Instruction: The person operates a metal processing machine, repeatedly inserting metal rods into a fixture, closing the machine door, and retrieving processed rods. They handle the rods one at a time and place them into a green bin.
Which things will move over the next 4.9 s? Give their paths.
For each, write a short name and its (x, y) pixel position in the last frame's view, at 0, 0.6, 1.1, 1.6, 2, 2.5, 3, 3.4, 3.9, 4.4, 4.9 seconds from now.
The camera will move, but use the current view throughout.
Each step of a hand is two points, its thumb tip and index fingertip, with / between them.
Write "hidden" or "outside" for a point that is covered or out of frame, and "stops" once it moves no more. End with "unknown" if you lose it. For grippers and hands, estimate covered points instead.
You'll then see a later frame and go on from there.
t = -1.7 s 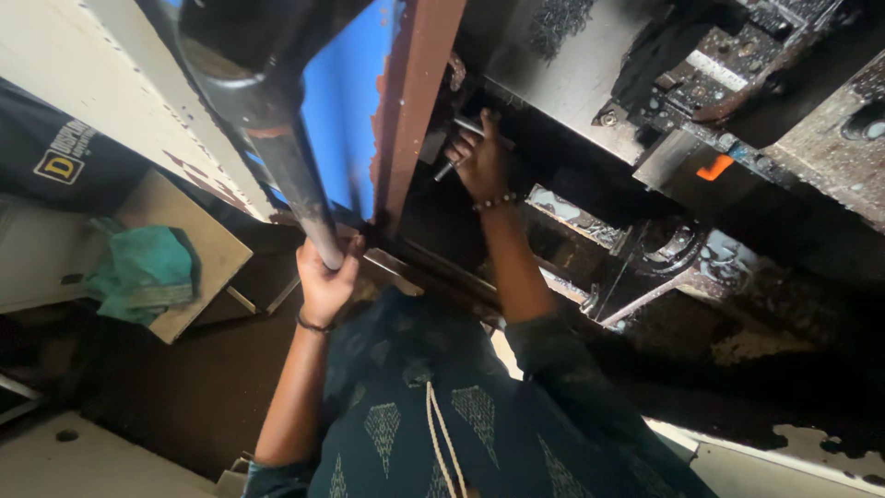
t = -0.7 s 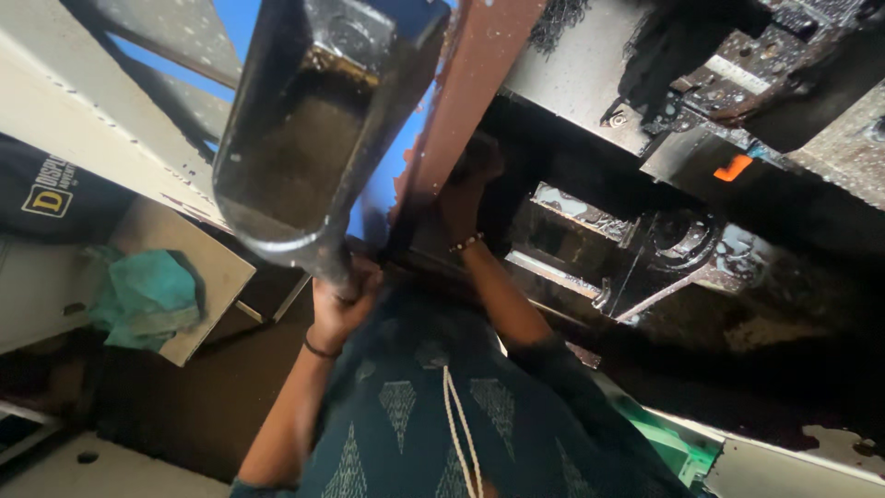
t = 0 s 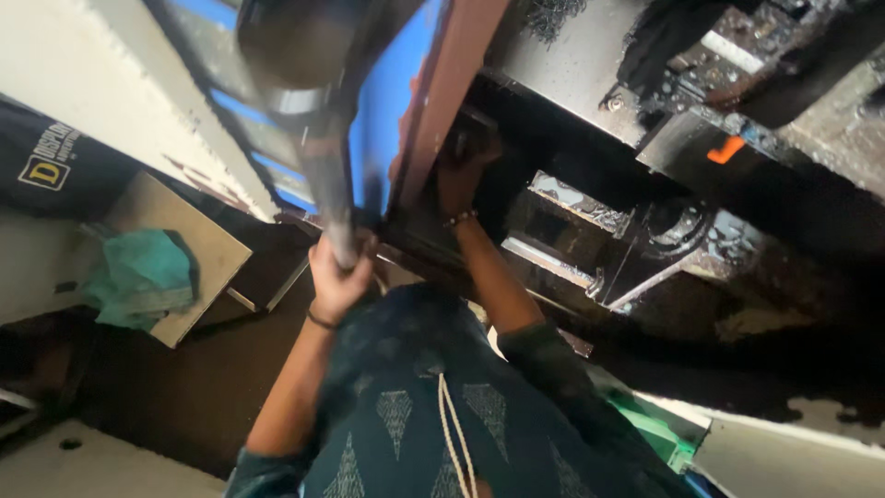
blue sliding machine door with windows: (283, 118) (313, 153) (317, 126) (392, 163) (467, 296) (290, 255) stops
shiny machined metal rod: hidden hidden hidden hidden outside (546, 449) (415, 407) (291, 440) (142, 477) outside outside
left hand: (372, 239)/(365, 234) (374, 234)/(374, 225) (376, 204)/(370, 198) (493, 254)/(489, 248) (634, 356)/(632, 340) (460, 370)/(462, 359) outside outside outside (6, 480)/(2, 479) outside
right hand: (442, 142)/(478, 125) (606, 389)/(596, 390) outside outside outside (562, 461)/(541, 452) (414, 423)/(422, 413) (290, 450)/(298, 437) (143, 475)/(144, 468) outside outside

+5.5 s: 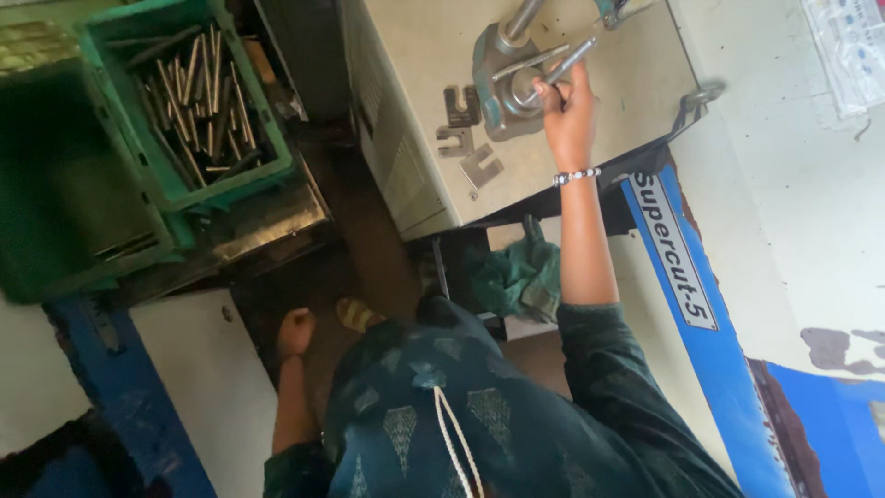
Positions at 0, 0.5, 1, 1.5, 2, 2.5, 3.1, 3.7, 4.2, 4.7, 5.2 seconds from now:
shiny machined metal rod: (560, 71) (561, 65) (557, 60) (554, 66) (531, 165) (513, 160) (498, 164) (489, 174) (489, 181) stops
small silver snap gauge: (455, 141) (455, 141) (455, 141) (455, 141) (455, 141) (455, 141) (458, 156) (442, 153) (478, 166) (476, 179) (481, 190)
square silver snap gauge: (481, 166) (481, 166) (473, 172) (465, 178) (457, 185) (478, 184) stops
left hand: (312, 302)/(311, 301) (450, 211)/(443, 191) (489, 193)/(490, 154) (482, 201)/(477, 144) (462, 198)/(432, 156) (470, 169)/(454, 125) (457, 169)/(454, 107) (441, 152)/(438, 141) (464, 169)/(470, 154) (471, 181)/(472, 162) (475, 163)/(476, 171)
right hand: (540, 91)/(559, 66) (539, 86)/(552, 62) (537, 81)/(550, 60) (535, 94)/(548, 85) (520, 184)/(519, 174) (507, 171)/(504, 174) (496, 172)/(502, 179) (485, 184)/(495, 177) (492, 192)/(499, 180) (490, 207)/(502, 194) (505, 208)/(510, 198)

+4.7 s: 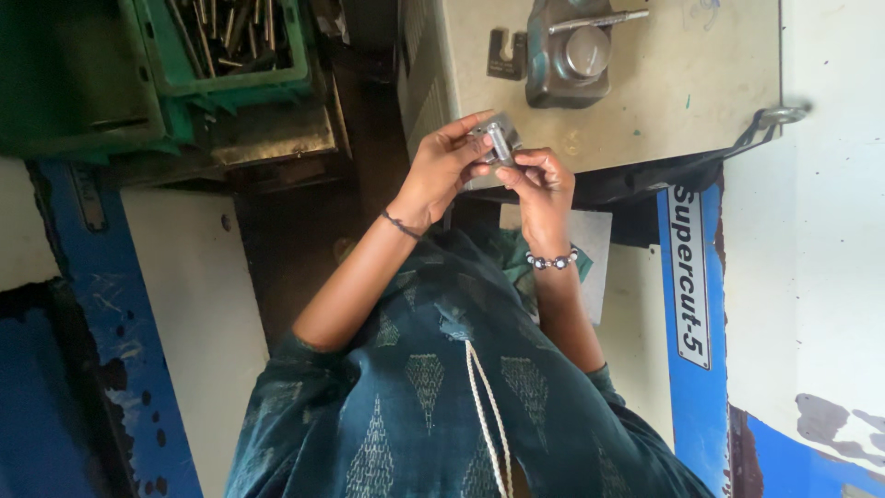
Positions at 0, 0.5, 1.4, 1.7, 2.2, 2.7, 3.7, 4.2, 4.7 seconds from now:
shiny machined metal rod: (503, 149) (508, 152) (543, 189) (545, 169) (546, 153) (552, 142) (553, 201) (566, 210) (513, 159)
dark slotted snap gauge: (506, 54) (506, 54) (506, 54) (506, 54) (464, 51) (481, 67) (541, 199) (512, 140) (498, 56)
small silver snap gauge: (494, 138) (496, 152) (485, 144) (491, 128) (501, 97) stops
left hand: (487, 139)/(495, 118) (497, 120)/(497, 129) (485, 113)/(455, 65) (502, 78)/(490, 15) (476, 49)/outside (476, 61)/(458, 17) (587, 169)/(613, 104) (545, 112)/(545, 66) (487, 50)/outside
right hand: (502, 174)/(518, 163) (516, 179)/(525, 169) (514, 180)/(526, 205) (535, 170)/(528, 194) (541, 159)/(534, 185) (560, 143)/(534, 155) (565, 208)/(540, 206) (546, 184)/(563, 216) (496, 169)/(516, 145)

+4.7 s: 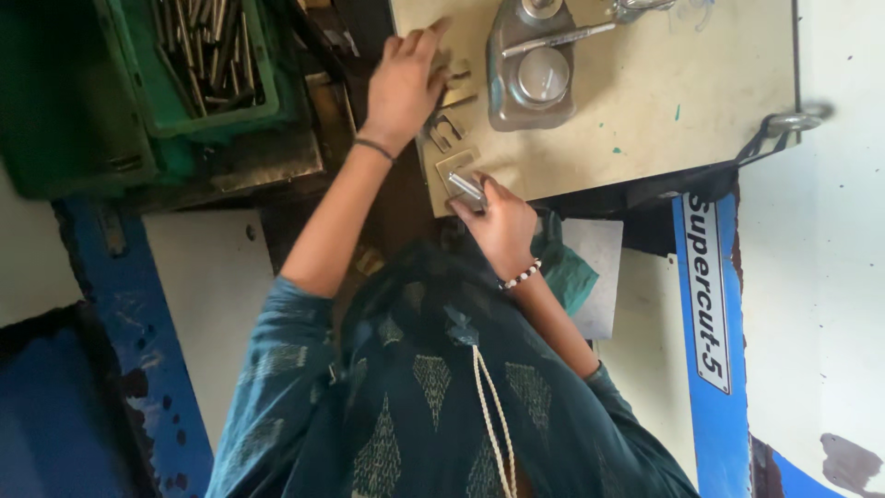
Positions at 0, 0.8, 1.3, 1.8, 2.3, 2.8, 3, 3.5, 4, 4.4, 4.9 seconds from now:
shiny machined metal rod: (470, 190) (478, 191) (478, 180) (466, 181) (458, 177) (399, 184) (308, 234) (203, 333) (92, 392) outside outside
left hand: (443, 77)/(443, 22) (460, 150)/(467, 84) (439, 102)/(438, 35) (433, 136)/(422, 36) (430, 125)/(420, 32) (384, 198)/(388, 146) (301, 196)/(355, 181) (184, 313)/(190, 288) (38, 412)/(31, 394) outside outside
right hand: (453, 201)/(473, 176) (455, 200)/(489, 165) (455, 189)/(492, 159) (446, 189)/(483, 158) (441, 184)/(476, 156) (403, 209)/(403, 174) (316, 253)/(311, 238) (232, 258)/(222, 247) (218, 44)/(193, 30) (244, 15)/(224, 9) outside

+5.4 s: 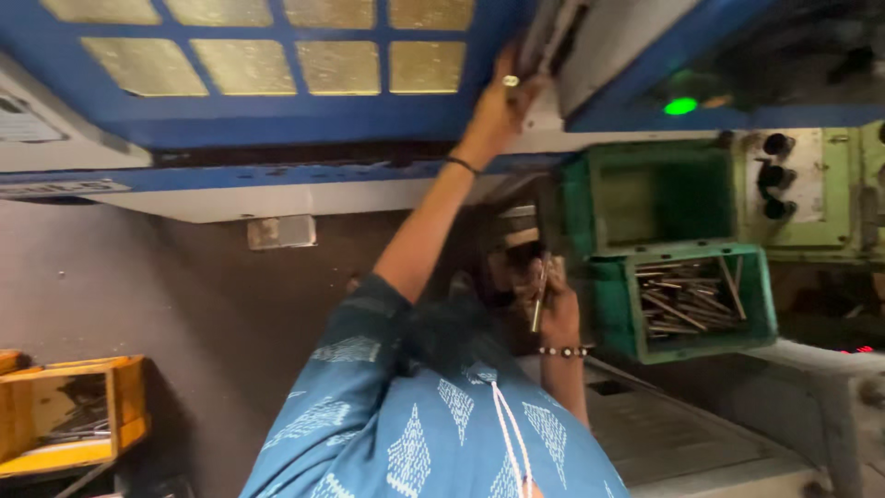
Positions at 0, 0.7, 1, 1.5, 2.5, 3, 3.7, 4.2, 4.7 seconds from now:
shiny machined metal rod: (512, 84) (476, 87) (472, 97) (466, 96) (457, 100) (460, 100) (462, 102) stops
dark plain metal rod: (539, 295) (451, 228) (353, 135) (367, 145) (381, 154) (381, 149) stops
blue sliding machine door with wet windows: (277, 62) (253, 29) (267, 37) (272, 1) outside outside (259, 8) stops
left hand: (537, 86)/(518, 47) (494, 84)/(475, 38) (487, 93)/(475, 57) (486, 92)/(475, 70) (479, 93)/(461, 67) stops
right hand: (559, 266)/(553, 258) (463, 193)/(458, 168) (364, 95)/(348, 95) (374, 107)/(363, 107) (399, 106)/(384, 105) (390, 106)/(373, 113) (395, 99)/(371, 113) (394, 99)/(370, 116) (403, 92)/(378, 124)

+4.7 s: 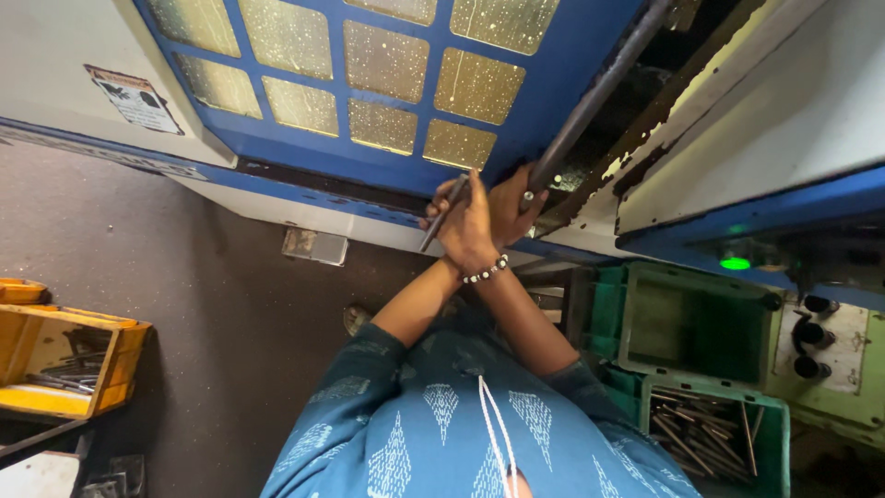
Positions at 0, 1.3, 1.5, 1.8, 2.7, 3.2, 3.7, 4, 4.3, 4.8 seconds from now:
shiny machined metal rod: (528, 198) (530, 197) (529, 198) (527, 197) (532, 197) (530, 194) (533, 201) (544, 202) (549, 204) (529, 204)
dark plain metal rod: (444, 213) (441, 220) (446, 215) (454, 214) (466, 233) (467, 233) (457, 231) (450, 222) (451, 210) (417, 203)
blue sliding machine door with wet windows: (373, 69) (373, 72) (372, 73) (376, 69) (423, 111) (412, 112) (389, 87) (389, 71) (372, 58) (360, 50)
left hand: (546, 190)/(539, 165) (547, 189)/(541, 163) (548, 190)/(541, 165) (545, 191)/(541, 162) (541, 184)/(523, 165) (541, 182)/(517, 163) (530, 181)/(516, 166) (501, 177)/(490, 170) (485, 191)/(470, 179) (458, 180)/(454, 190)
right hand: (476, 172)/(446, 193) (471, 176)/(452, 211) (480, 173)/(453, 199) (488, 173)/(459, 194) (489, 196)/(462, 215) (492, 189)/(466, 213) (474, 184)/(463, 196) (471, 178)/(462, 189) (473, 169)/(465, 167) (457, 156)/(436, 154)

